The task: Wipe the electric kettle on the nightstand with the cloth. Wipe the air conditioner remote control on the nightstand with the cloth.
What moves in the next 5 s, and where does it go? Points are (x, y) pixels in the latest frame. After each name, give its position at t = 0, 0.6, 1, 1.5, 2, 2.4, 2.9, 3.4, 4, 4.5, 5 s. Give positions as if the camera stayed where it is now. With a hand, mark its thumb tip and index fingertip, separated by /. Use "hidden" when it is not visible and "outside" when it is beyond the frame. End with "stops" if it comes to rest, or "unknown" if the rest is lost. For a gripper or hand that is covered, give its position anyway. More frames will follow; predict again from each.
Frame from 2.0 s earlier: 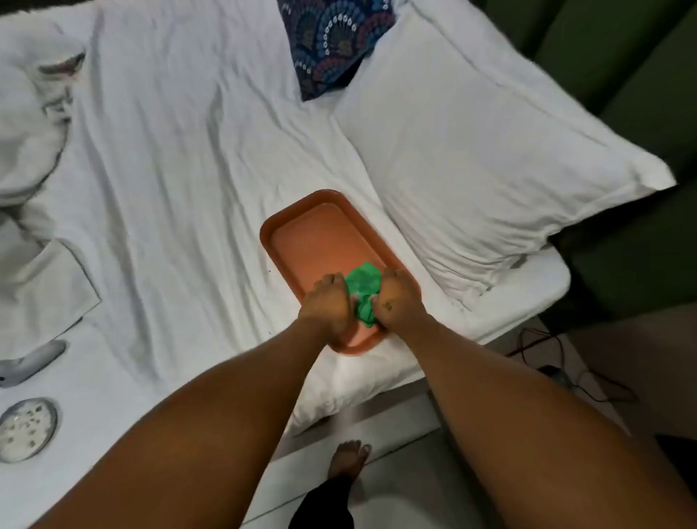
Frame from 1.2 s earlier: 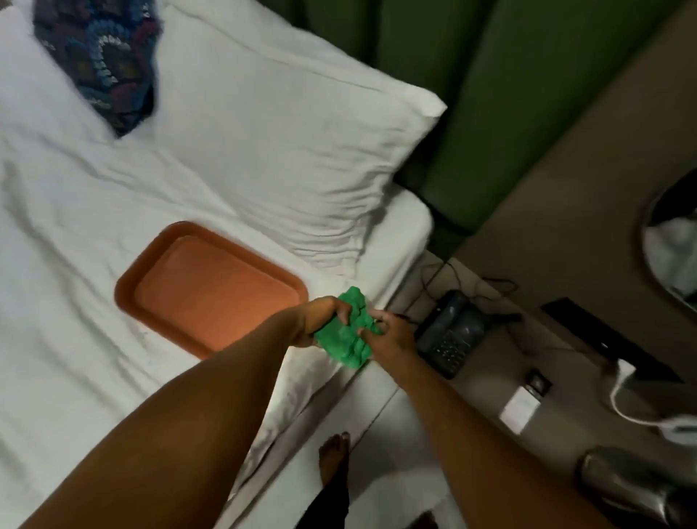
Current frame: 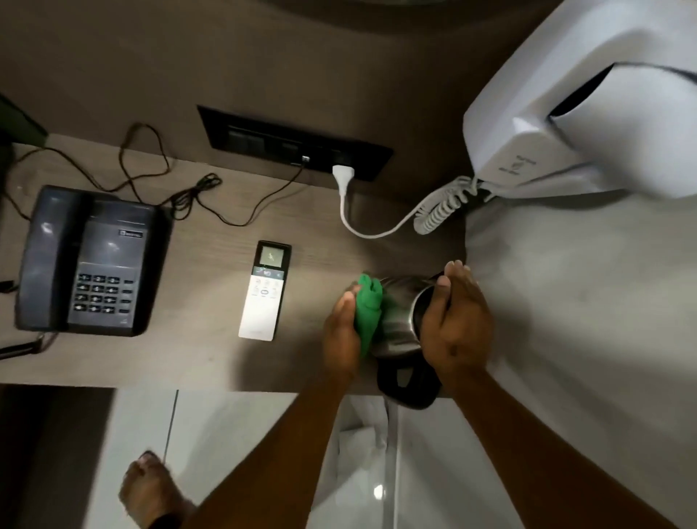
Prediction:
green cloth: (368, 311) (396, 280) (380, 293) (369, 313) (299, 350) (294, 268) (261, 260) (263, 247) (256, 278) (255, 280) (254, 288)
left hand: (355, 300)/(366, 293) (386, 273)/(397, 264) (374, 286)/(383, 272) (383, 325)/(365, 287) (272, 351)/(290, 319) (252, 331)/(244, 319) (273, 333)/(250, 319) (277, 333)/(251, 325) (272, 340)/(252, 328) (267, 334)/(251, 330) (273, 332)/(253, 324)
right hand: (447, 280)/(452, 268) (449, 277)/(452, 265) (449, 277)/(453, 265) (450, 278)/(453, 265) (334, 307)/(392, 247) (295, 278)/(300, 262) (277, 289)/(259, 249) (277, 265)/(263, 234) (266, 293)/(264, 279) (263, 294)/(263, 280) (263, 307)/(258, 288)

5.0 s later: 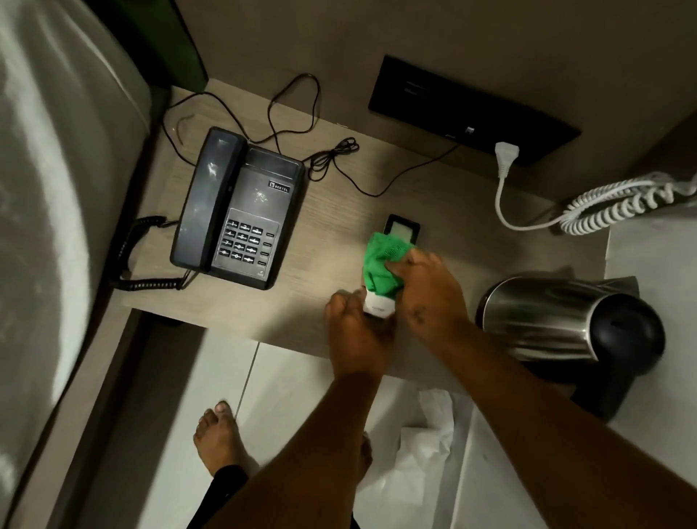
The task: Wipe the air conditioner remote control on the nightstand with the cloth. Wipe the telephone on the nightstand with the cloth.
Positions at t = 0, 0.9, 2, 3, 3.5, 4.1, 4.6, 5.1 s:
green cloth: (384, 263) (248, 202) (263, 155) (262, 149) (264, 200) (256, 178) (190, 212) (198, 148)
left hand: (394, 312)/(373, 300) (268, 275)/(170, 230) (269, 272)/(178, 235) (269, 274)/(176, 235) (272, 275)/(178, 235) (270, 277)/(176, 234) (204, 268)/(178, 251) (208, 264)/(180, 252)
right hand: (392, 284)/(388, 263) (236, 243)/(247, 204) (261, 166)/(264, 143) (262, 167)/(267, 145) (256, 224)/(262, 196) (257, 213)/(253, 179) (177, 244)/(182, 207) (179, 161)/(202, 123)

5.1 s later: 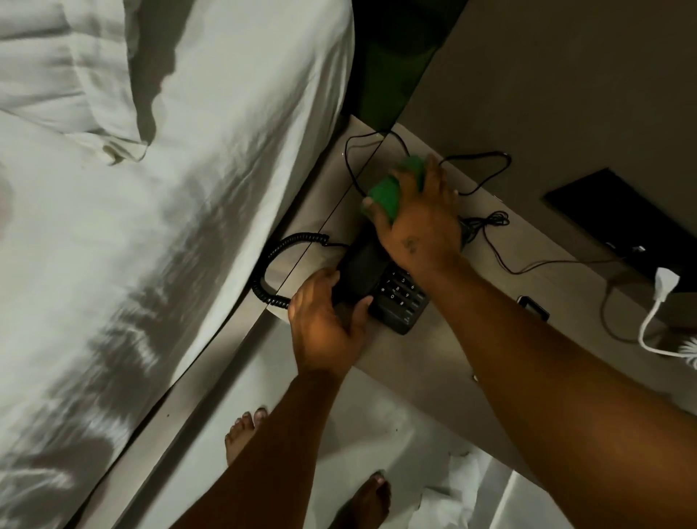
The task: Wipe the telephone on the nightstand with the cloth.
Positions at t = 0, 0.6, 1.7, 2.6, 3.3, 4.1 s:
green cloth: (392, 191) (383, 220) (390, 207) (449, 239) (392, 211) (425, 325)
right hand: (375, 199)/(400, 169) (369, 232)/(382, 196) (363, 230)/(372, 192) (435, 241)/(451, 214) (387, 235)/(388, 204) (414, 308)/(418, 287)

